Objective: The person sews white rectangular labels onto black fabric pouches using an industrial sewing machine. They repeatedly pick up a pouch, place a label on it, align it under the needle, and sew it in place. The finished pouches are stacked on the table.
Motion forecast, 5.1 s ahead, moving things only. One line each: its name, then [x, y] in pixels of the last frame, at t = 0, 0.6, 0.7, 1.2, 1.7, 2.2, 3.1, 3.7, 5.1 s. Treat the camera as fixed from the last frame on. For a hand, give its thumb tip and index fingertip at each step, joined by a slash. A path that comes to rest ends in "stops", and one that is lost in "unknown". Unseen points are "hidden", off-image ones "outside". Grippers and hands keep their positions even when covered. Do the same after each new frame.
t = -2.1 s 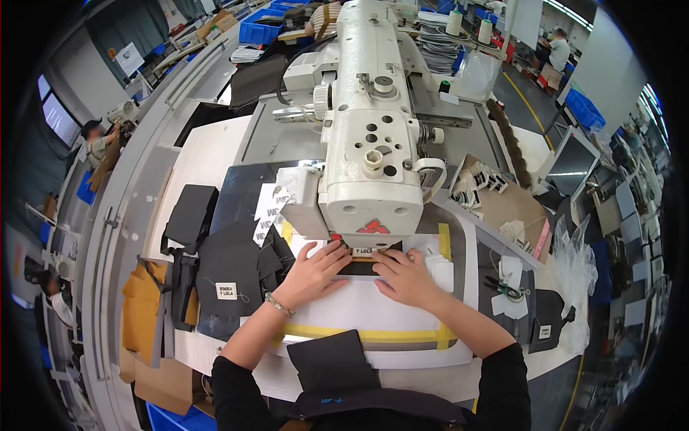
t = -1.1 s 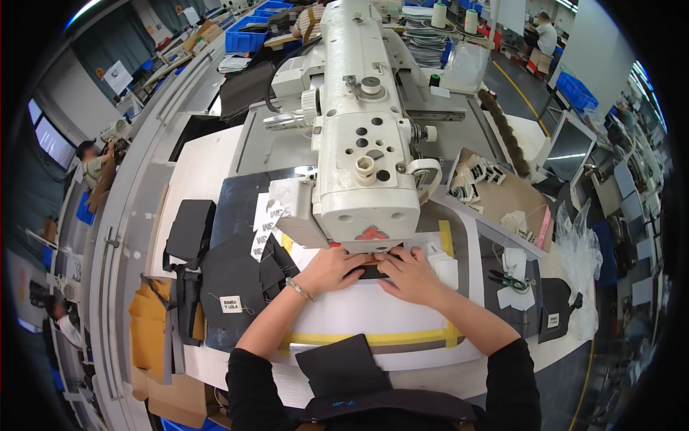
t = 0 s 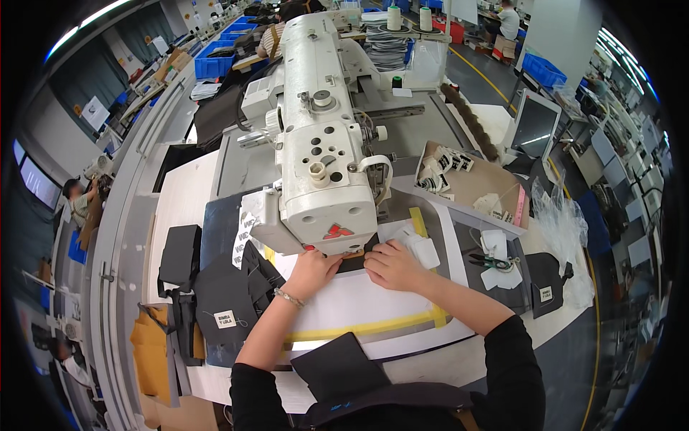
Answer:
black fabric pouch with white label: [351, 263] [346, 260] [348, 260] [362, 261] [366, 259] [364, 302] [348, 306] [342, 335] [224, 306]
green-handled scissors: [491, 262] [491, 262] [491, 262] [491, 262] [491, 262] [491, 262] [496, 263] [371, 283] [482, 246]
left hand: [337, 265]/[343, 254] [333, 264]/[340, 251] [332, 266]/[338, 251] [332, 279]/[336, 269] [339, 276]/[342, 270] [334, 345]/[343, 338] [325, 345]/[344, 344] [366, 369]/[375, 364] [189, 342]/[190, 337]
right hand: [369, 271]/[370, 266] [368, 270]/[370, 266] [369, 269]/[370, 264] [406, 267]/[400, 264] [403, 267]/[402, 265] [406, 339]/[400, 335] [498, 267]/[500, 255] [384, 283]/[364, 275] [488, 250]/[491, 231]

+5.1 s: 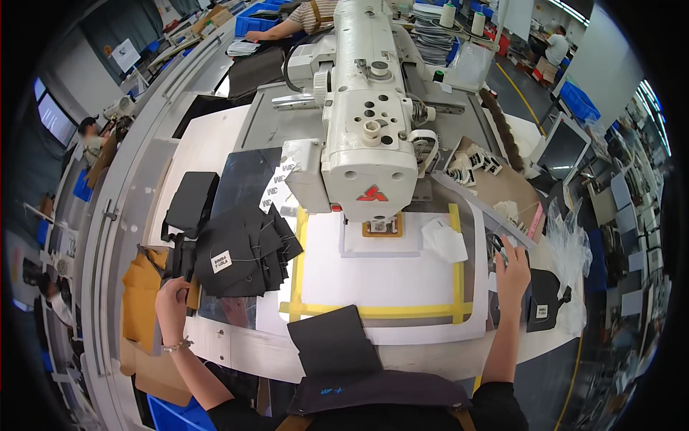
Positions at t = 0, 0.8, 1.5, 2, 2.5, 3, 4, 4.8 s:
small white backing sheet: hidden [440, 268] [394, 266] [389, 268] [386, 276] [387, 277] [401, 270] [386, 264]
left hand: [184, 290]/[187, 284] [371, 272]/[375, 269] [385, 271]/[388, 254] [381, 274]/[389, 258] [379, 272]/[391, 258] [380, 276]/[391, 263] [377, 274]/[382, 269] [373, 269]/[377, 259]
right hand: [499, 255]/[505, 237] [437, 280]/[439, 272] [397, 269]/[398, 259] [398, 270]/[402, 272] [395, 274]/[396, 276] [397, 270]/[395, 278] [420, 262]/[421, 266] [392, 269]/[393, 265]

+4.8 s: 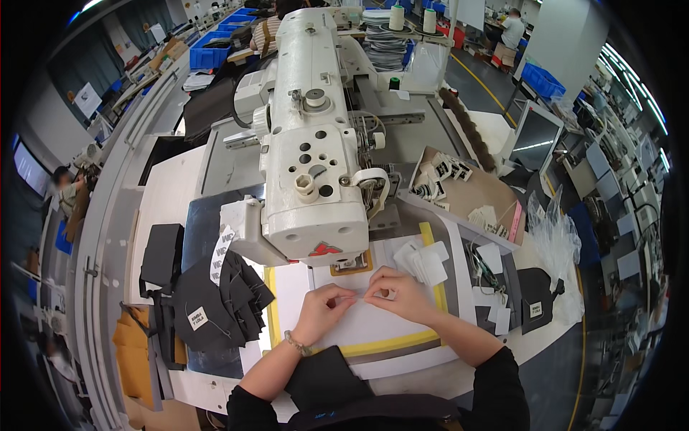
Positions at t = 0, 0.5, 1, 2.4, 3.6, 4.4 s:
left hand: [350, 303]/[352, 292] [358, 320]/[363, 291] [363, 324]/[365, 284] [376, 299]/[361, 263] [332, 359]/[332, 352] [323, 370]/[327, 365]
right hand: [368, 302]/[369, 297] [378, 290]/[374, 288] [373, 303]/[372, 289] [371, 301]/[365, 281] [390, 328]/[382, 306] [374, 368]/[366, 356]

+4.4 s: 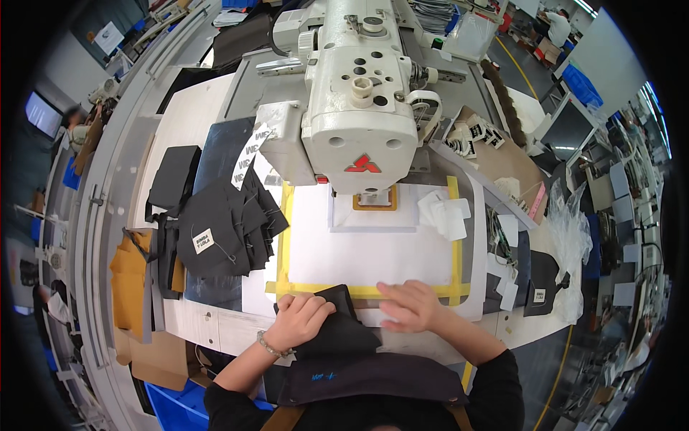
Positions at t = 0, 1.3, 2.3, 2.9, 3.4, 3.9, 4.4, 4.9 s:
black fabric pouch: [336, 329] [418, 255] [373, 213] stops
left hand: [326, 311]/[331, 306] [371, 284]/[380, 276] [339, 234]/[346, 226] [337, 235]/[334, 220] [337, 236]/[332, 227] [336, 236]/[336, 227] stops
right hand: [379, 316]/[375, 301] [432, 280]/[447, 232] [400, 243]/[400, 218] [396, 237]/[397, 218] [397, 238]/[396, 220] [401, 253]/[403, 232] [401, 236]/[407, 208] [402, 232]/[407, 206]

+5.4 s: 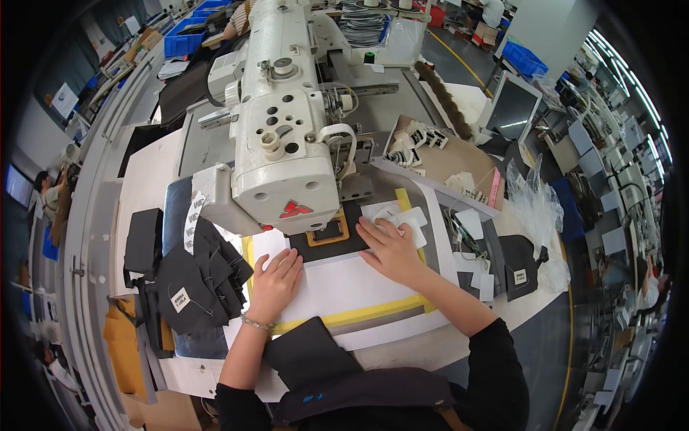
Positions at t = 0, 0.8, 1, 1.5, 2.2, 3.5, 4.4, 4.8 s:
white printed brand label: hidden [440, 140] [447, 157] [359, 307] [321, 243] [325, 232] stops
white printed brand label: hidden hidden hidden [361, 310] [335, 309] stops
left hand: [297, 270]/[299, 259] [293, 271]/[296, 262] [295, 270]/[297, 261] [348, 311]/[351, 302] [312, 255]/[315, 249] [318, 260]/[308, 229] stops
right hand: [364, 252]/[361, 230] [443, 142]/[446, 143] [455, 162]/[459, 162] [355, 306]/[351, 305] [336, 250]/[330, 243] [340, 260]/[331, 237] stops

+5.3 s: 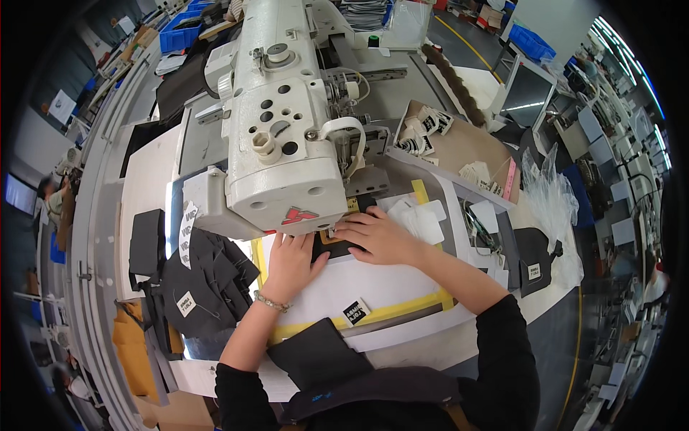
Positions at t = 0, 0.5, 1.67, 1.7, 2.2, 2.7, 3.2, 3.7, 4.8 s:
black fabric pouch: [334, 241] [330, 231] [317, 247] [316, 247] [323, 248] [324, 247] [321, 246] [321, 247] [323, 236]
white printed brand label: [335, 231] hidden [317, 231] [316, 231] [324, 231] [325, 231] [323, 232] [323, 231] [324, 225]
left hand: [326, 255]/[312, 226] [317, 242]/[307, 223] [299, 249]/[300, 236] [301, 249]/[302, 237] [315, 248]/[323, 234] [315, 247]/[321, 233] [314, 248]/[324, 234] [314, 248]/[323, 235] [309, 237]/[312, 229]
right hand: [353, 252]/[340, 235] [348, 238]/[336, 221] [343, 256]/[338, 247] [343, 256]/[338, 247] [345, 256]/[337, 244] [342, 254]/[339, 242] [341, 254]/[336, 242] [341, 255]/[334, 242] [346, 246]/[340, 238]

